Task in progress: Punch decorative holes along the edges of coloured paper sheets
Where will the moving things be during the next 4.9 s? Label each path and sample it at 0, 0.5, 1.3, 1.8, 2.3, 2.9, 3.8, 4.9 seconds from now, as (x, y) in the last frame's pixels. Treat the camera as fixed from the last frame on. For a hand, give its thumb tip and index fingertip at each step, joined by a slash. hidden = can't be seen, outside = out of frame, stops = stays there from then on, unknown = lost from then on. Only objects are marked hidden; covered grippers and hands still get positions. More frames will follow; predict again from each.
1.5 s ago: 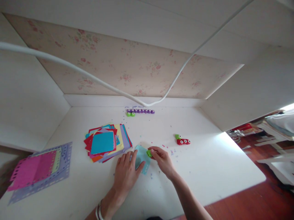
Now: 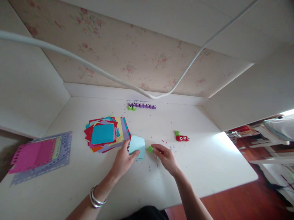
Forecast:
green craft punch: (151, 149) (148, 148) (147, 147) (146, 147) stops
left hand: (138, 149)/(132, 142) (136, 146)/(132, 143) (136, 146)/(133, 144) (137, 147)/(133, 144) (137, 149)/(134, 144) (139, 156)/(140, 147) (140, 158)/(141, 151) (141, 157)/(142, 150)
right hand: (154, 149)/(151, 146) (151, 148)/(149, 145) (150, 147)/(148, 145) (150, 148)/(148, 145) (147, 148)/(146, 147) (148, 147)/(145, 147) (147, 144)/(145, 146) (144, 145)/(154, 153)

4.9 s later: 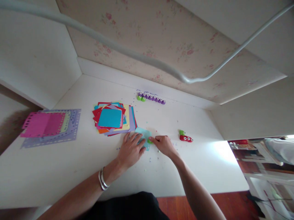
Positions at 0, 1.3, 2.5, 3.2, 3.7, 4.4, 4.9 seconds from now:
green craft punch: (150, 141) (152, 141) (192, 130) (187, 133) stops
green craft punch: (143, 99) (143, 99) (143, 99) (143, 99) (143, 99) (157, 124) (154, 136)
left hand: (145, 147)/(147, 141) (145, 147)/(147, 142) (145, 147)/(148, 141) (145, 146)/(148, 141) (145, 144)/(147, 140) (139, 143)/(139, 131) (136, 143)/(136, 130)
right hand: (150, 137)/(159, 147) (152, 139)/(160, 146) (194, 133)/(191, 129) (192, 130)/(188, 126) (151, 105)/(148, 100) (159, 124)/(157, 122) (157, 136)/(155, 134)

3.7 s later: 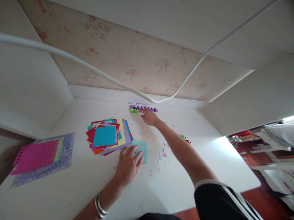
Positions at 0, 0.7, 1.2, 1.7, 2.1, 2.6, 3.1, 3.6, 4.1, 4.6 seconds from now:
green craft punch: (136, 111) (152, 133) (151, 146) (151, 145) (154, 146) (150, 149) (150, 149) (149, 151) stops
left hand: (142, 157)/(143, 152) (137, 157)/(135, 145) (134, 158)/(132, 144) (135, 158)/(137, 146) (137, 152)/(133, 141) (139, 150)/(136, 148) (139, 150)/(136, 149) (140, 152)/(137, 147) (143, 155)/(136, 141) (142, 159)/(142, 150)
right hand: (143, 116)/(139, 112) (154, 134)/(151, 132) (153, 146)/(152, 144) (153, 146)/(151, 144) (156, 146)/(154, 143) (153, 152)/(152, 147) (153, 152)/(151, 148) (152, 153)/(150, 149) (154, 147)/(150, 146) (149, 147)/(147, 149)

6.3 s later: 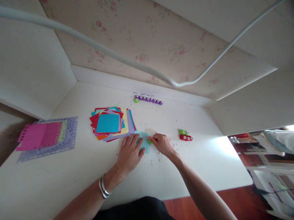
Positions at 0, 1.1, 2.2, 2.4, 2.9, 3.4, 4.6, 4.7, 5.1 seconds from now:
green craft punch: (150, 141) (152, 140) (199, 130) (193, 133) (190, 133) stops
green craft punch: (136, 100) (136, 100) (136, 100) (136, 100) (136, 100) (136, 100) (161, 139) (159, 143) (156, 144)
left hand: (144, 148)/(143, 139) (144, 148)/(143, 139) (144, 148)/(144, 140) (144, 148)/(144, 139) (144, 147)/(144, 139) (140, 143)/(138, 137) (135, 143)/(139, 134) stops
right hand: (149, 137)/(155, 144) (153, 135)/(155, 142) (200, 132)/(199, 130) (196, 133)/(192, 131) (195, 129)/(190, 125) (148, 111)/(144, 107) (165, 140)/(162, 137) (162, 145)/(161, 139) (158, 146)/(157, 140)

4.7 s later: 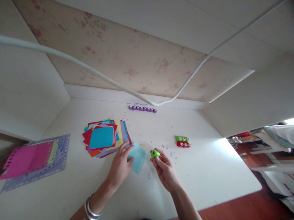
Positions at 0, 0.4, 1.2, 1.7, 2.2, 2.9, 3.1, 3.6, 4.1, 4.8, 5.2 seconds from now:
green craft punch: (155, 153) (151, 155) (148, 151) (148, 152) (153, 156) (151, 155) (151, 154) (148, 155) stops
left hand: (130, 155)/(134, 146) (131, 156)/(135, 147) (137, 159)/(135, 150) (132, 159)/(132, 144) (138, 155)/(136, 154) (137, 155)/(135, 157) (137, 155)/(135, 156) (139, 159)/(136, 150) (141, 164)/(140, 152) (141, 166)/(141, 156) (141, 166)/(141, 156)
right hand: (157, 156)/(156, 149) (153, 158)/(152, 151) (148, 154)/(147, 148) (148, 155)/(148, 148) (154, 160)/(153, 153) (151, 159)/(151, 153) (151, 159)/(151, 153) (149, 159)/(147, 152) (149, 152)/(147, 151) (148, 152)/(146, 153) (149, 149)/(147, 149)

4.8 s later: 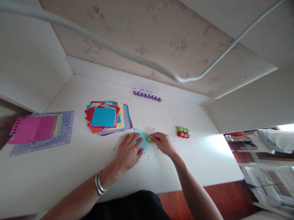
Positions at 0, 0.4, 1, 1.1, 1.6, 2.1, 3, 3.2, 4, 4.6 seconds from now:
green craft punch: (149, 139) (150, 139) (149, 140) (150, 140) (149, 140) (156, 143) (196, 130) (191, 132) hidden hidden
purple craft punch: (160, 100) (160, 100) (160, 100) (160, 100) (160, 100) (160, 100) (160, 100) (160, 100) (160, 100) (165, 106)
left hand: (143, 149)/(144, 140) (143, 149)/(144, 140) (143, 149)/(143, 140) (143, 149)/(143, 140) (143, 149)/(143, 140) (143, 149)/(144, 140) (144, 147)/(145, 140) (144, 147)/(145, 140) (140, 142)/(140, 135) (136, 141)/(136, 131)
right hand: (151, 137)/(149, 138) (152, 134)/(149, 134) (148, 136)/(152, 138) (148, 136)/(153, 140) (147, 136)/(156, 145) (158, 137)/(160, 143) (196, 132)/(196, 130) (194, 134)/(192, 131) (167, 107)/(165, 100) (169, 108)/(164, 103)

